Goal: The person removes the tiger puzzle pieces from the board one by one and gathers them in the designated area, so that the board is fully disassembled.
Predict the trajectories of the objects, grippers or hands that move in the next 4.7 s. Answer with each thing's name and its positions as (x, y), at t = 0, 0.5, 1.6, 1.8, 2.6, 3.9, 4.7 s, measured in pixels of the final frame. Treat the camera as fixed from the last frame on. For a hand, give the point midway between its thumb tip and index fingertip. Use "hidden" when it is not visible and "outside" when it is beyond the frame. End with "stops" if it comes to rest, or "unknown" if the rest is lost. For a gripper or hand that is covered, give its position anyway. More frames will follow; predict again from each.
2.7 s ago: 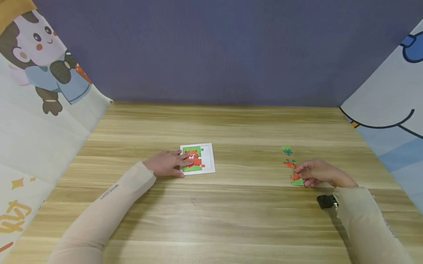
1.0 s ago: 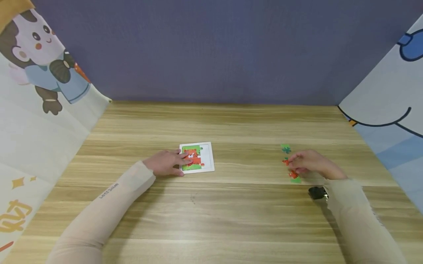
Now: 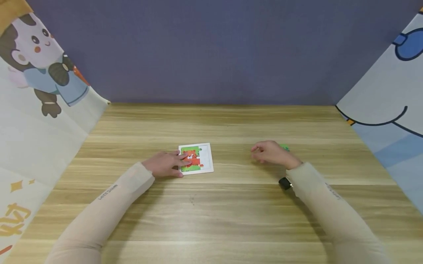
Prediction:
right hand: (253, 155) (239, 152) (211, 148) (209, 148) (204, 150) (202, 150) (198, 153)

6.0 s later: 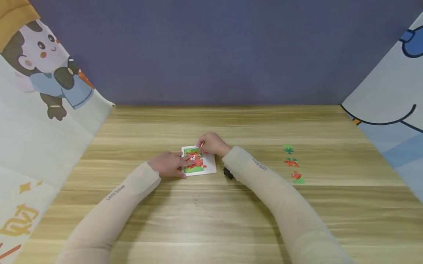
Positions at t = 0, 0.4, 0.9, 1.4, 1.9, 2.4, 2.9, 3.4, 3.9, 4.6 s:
green-topped edge puzzle piece: (196, 150) (196, 148) (206, 146) (222, 147) (244, 142) (259, 142) (266, 138) (269, 140) (271, 144) (272, 145)
left hand: (192, 171) (191, 171) (192, 170) (192, 170) (193, 169) (193, 168) (193, 163) unknown
right hand: (200, 152) (201, 149) (213, 147) (230, 145) (252, 141) (266, 140) (274, 136) (278, 140) (279, 142) (279, 144)

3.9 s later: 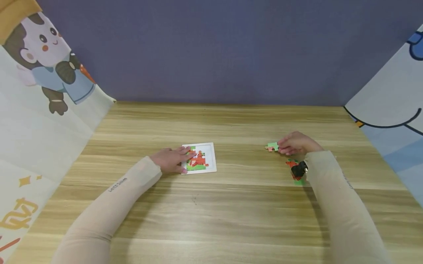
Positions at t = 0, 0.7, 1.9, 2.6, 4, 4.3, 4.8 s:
right hand: (281, 145) (281, 147) (238, 139) (211, 149) (203, 159) (202, 158) (201, 154)

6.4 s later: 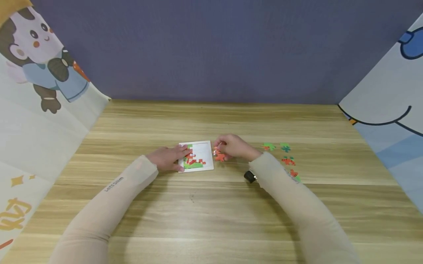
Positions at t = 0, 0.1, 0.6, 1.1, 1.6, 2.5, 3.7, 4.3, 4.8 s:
orange tiger face puzzle piece: (220, 155) (223, 155) (237, 152) (253, 150) (265, 149) (273, 154) (272, 160) stops
right hand: (217, 148) (220, 148) (236, 145) (253, 144) (267, 144) (278, 152) (277, 160) (278, 160) (281, 149)

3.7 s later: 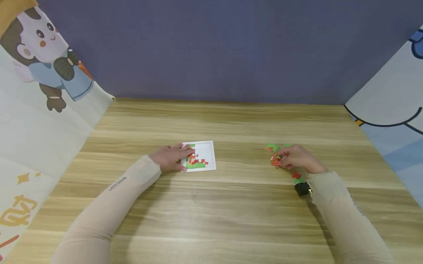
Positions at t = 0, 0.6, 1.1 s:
right hand: (281, 161) (282, 161) (285, 150)

